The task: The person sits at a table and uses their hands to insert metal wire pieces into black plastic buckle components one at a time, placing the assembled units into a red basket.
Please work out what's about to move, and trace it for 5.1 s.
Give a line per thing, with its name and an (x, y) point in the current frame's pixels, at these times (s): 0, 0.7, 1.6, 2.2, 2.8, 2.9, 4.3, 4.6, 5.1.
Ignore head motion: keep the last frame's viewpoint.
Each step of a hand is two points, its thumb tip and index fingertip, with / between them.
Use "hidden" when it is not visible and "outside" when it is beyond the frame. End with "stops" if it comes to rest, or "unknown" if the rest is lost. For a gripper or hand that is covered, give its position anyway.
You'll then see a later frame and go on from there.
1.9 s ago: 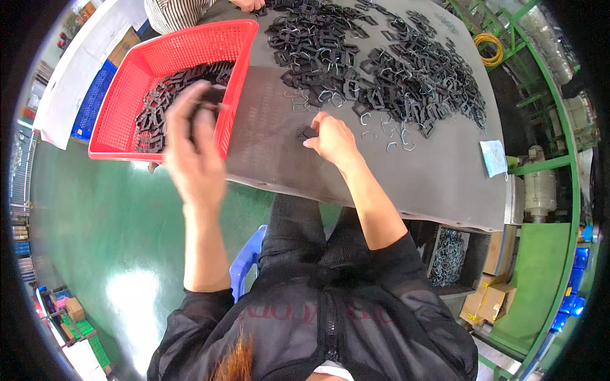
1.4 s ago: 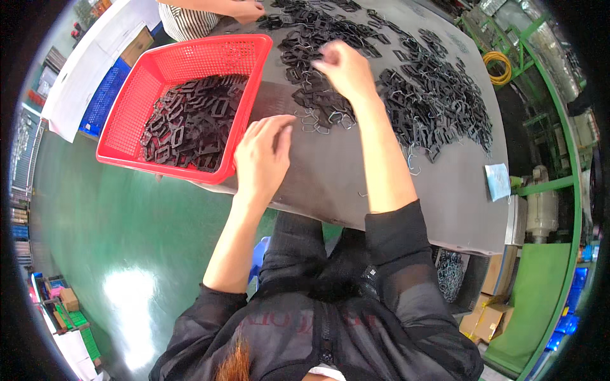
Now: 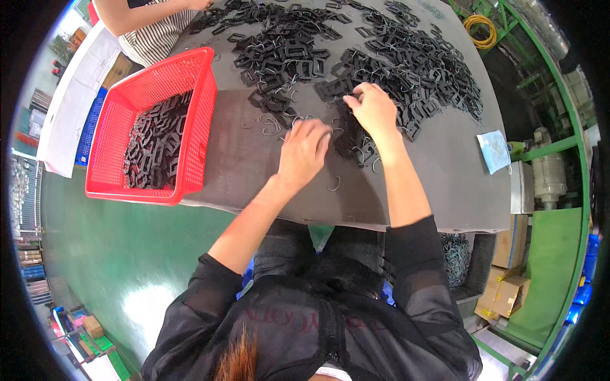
small bunch of black plastic buckles: hidden hidden (321, 131) (321, 131) (313, 135) (313, 135) (316, 140) (319, 136) (298, 116)
black plastic buckle: hidden hidden hidden hidden (327, 96) (329, 95) (344, 113) (329, 109) (321, 110)
left hand: (322, 134)/(325, 128) (327, 68)/(325, 65) (316, 105)/(315, 101) (329, 87)/(323, 85) (301, 133)/(300, 116) (299, 141)/(301, 124) (316, 144)/(314, 126) (320, 148)/(313, 127) (290, 99)/(305, 107)
right hand: (349, 98)/(357, 98) (387, 87)/(389, 90) (391, 148)/(393, 152) (360, 95)/(358, 93) (335, 106)/(334, 82) (335, 106)/(334, 83) (350, 125)/(363, 106) (331, 126)/(350, 111) (325, 95)/(327, 96)

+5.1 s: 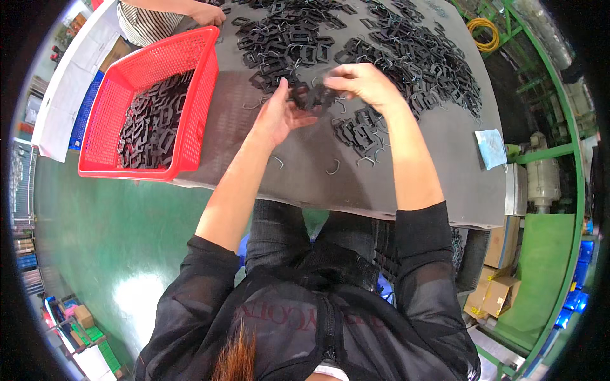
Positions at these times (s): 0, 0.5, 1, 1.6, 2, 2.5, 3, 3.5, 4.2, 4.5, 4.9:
small bunch of black plastic buckles: (301, 96) (153, 66) hidden hidden hidden hidden hidden hidden hidden hidden hidden
black plastic buckle: (324, 94) (343, 94) (352, 132) hidden hidden hidden hidden hidden hidden hidden hidden
small bunch of black plastic buckles: hidden hidden hidden (323, 124) (326, 125) (325, 127) (323, 118) (145, 98) hidden hidden hidden
small bunch of black plastic buckles: hidden hidden hidden (364, 124) (362, 130) (340, 115) (377, 106) (166, 87) hidden hidden hidden
black plastic buckle: hidden hidden hidden hidden hidden hidden hidden hidden (305, 94) (350, 92) (328, 124)
left hand: (293, 81)/(308, 91) (169, 65)/(166, 60) (312, 126)/(315, 111) (336, 129)/(333, 121) (324, 133)/(322, 121) (320, 141)/(312, 115) (321, 132)/(316, 109) (149, 93)/(136, 81) (308, 85)/(302, 80) (344, 78)/(333, 76) (332, 91)/(316, 95)
right hand: (328, 79)/(330, 81) (344, 98)/(348, 88) (358, 144)/(358, 125) (366, 129)/(369, 110) (360, 129)/(363, 118) (341, 124)/(353, 111) (377, 102)/(384, 93) (164, 79)/(176, 62) (365, 154)/(378, 139) (367, 153)/(379, 143) (362, 152)/(373, 142)

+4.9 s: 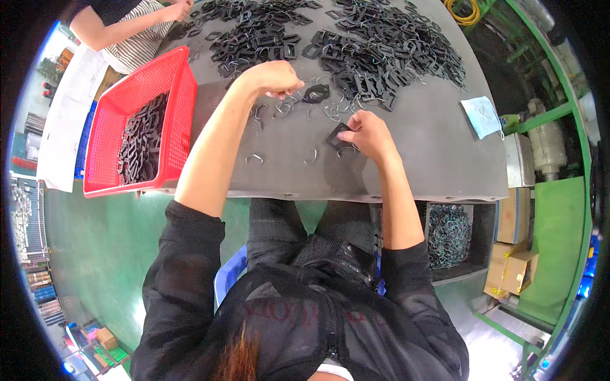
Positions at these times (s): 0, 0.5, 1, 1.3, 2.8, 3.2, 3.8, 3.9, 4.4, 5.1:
black plastic buckle: (339, 136) (288, 90) hidden hidden hidden hidden hidden hidden hidden hidden
black plastic buckle: (315, 93) (315, 93) (315, 93) (307, 123) hidden hidden hidden hidden hidden hidden
handful of black plastic buckles: hidden hidden hidden hidden (225, 107) (144, 126) hidden hidden hidden hidden
bunch of metal wire hooks: hidden hidden hidden hidden (339, 121) (339, 121) (339, 121) (339, 121) (339, 118) (351, 128)
left hand: (301, 86)/(286, 92) (273, 86)/(281, 82) (203, 97)/(205, 89) (266, 95)/(263, 79) (214, 81)/(226, 79) (148, 114)/(140, 103) (331, 107)/(309, 79) (334, 99)/(316, 75) (323, 97)/(315, 77) (355, 101)/(359, 88)
right hand: (341, 139)/(352, 128) (302, 93)/(305, 81) (323, 101)/(323, 91) (310, 131)/(318, 108) (350, 62)/(369, 38) unknown

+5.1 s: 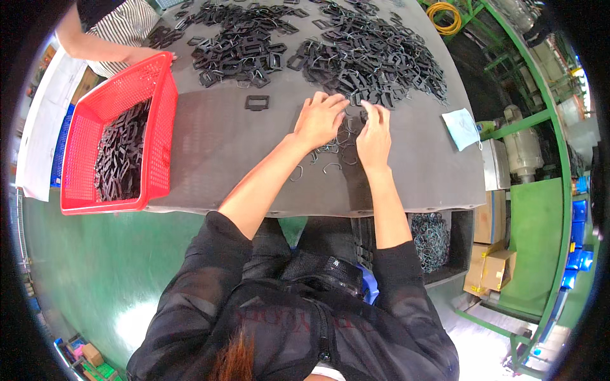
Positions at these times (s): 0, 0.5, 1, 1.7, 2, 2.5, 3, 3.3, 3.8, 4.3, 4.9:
bunch of metal wire hooks: (335, 143) (337, 141) (333, 146) (435, 197) (441, 235) hidden hidden hidden hidden hidden hidden
clump of black buckles and wire hooks: hidden hidden hidden (353, 90) (361, 87) (379, 92) (328, 109) stops
left hand: (340, 115)/(344, 102) (332, 118)/(335, 108) (287, 93)/(297, 87) (352, 129)/(355, 124) (364, 104)/(364, 97) (366, 92)/(363, 88) (297, 72)/(301, 63) (290, 72)/(300, 62) (289, 96)/(295, 93) (311, 65)/(310, 62) (266, 85)/(266, 84)
right hand: (365, 121)/(365, 105) (359, 118)/(362, 112) (274, 184)/(278, 149) (414, 187)/(419, 171) (434, 237)/(438, 239) (378, 98)/(383, 90) (339, 92)/(343, 85) (339, 98)/(342, 96) (332, 89)/(334, 84) (344, 101)/(345, 99) (365, 93)/(358, 86)

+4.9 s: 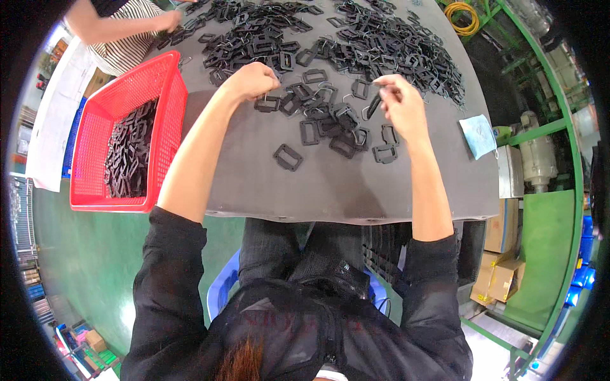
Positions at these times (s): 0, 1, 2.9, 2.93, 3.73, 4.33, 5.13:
black plastic buckle: (384, 153) (384, 153) (384, 153) (384, 153) (384, 153) (384, 153) (363, 137)
left hand: (277, 83)/(278, 82) (274, 54)/(281, 56) (301, 87)/(309, 70) (301, 88)/(308, 72) (325, 79)/(320, 68) (288, 54)/(294, 53) (303, 157)/(295, 138)
right hand: (380, 94)/(374, 87) (394, 92)/(385, 91) (371, 111)/(371, 105) (369, 115)/(368, 108) (376, 118)/(378, 126) (392, 138)/(408, 122) (363, 144)/(371, 126)

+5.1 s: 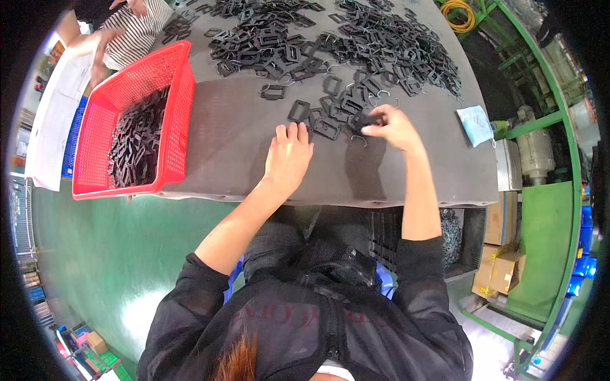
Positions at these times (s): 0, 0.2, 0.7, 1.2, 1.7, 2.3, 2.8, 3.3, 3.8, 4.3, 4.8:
clump of black buckles and wire hooks: (341, 105) (341, 105) (341, 105) (341, 105) (341, 105) (341, 105) (341, 105) (338, 106) (338, 112) (322, 122) hidden
black plastic buckle: (294, 139) (275, 134) hidden hidden hidden hidden hidden hidden hidden hidden hidden
small bunch of black plastic buckles: hidden hidden hidden (277, 95) (254, 88) (206, 139) hidden hidden hidden hidden hidden
small bunch of black plastic buckles: hidden hidden hidden (305, 85) (298, 91) (284, 86) (246, 68) hidden hidden hidden hidden
left hand: (308, 145)/(300, 127) (286, 131)/(278, 127) (92, 137)/(81, 130) (276, 101)/(273, 88) (245, 75)/(256, 80) (203, 133)/(207, 121) (142, 136)/(136, 120) (321, 128)/(317, 105) (325, 139)/(323, 111) (308, 137)/(301, 115) (117, 136)/(103, 128)
right hand: (365, 132)/(371, 116) (355, 134)/(365, 115) (181, 77)/(194, 55) (320, 79)/(322, 73) (301, 89)/(313, 73) (278, 99)/(289, 82) (246, 84)/(250, 61) (357, 114)/(350, 86) (352, 117)/(354, 97) (346, 133)/(348, 114) (199, 88)/(202, 62)

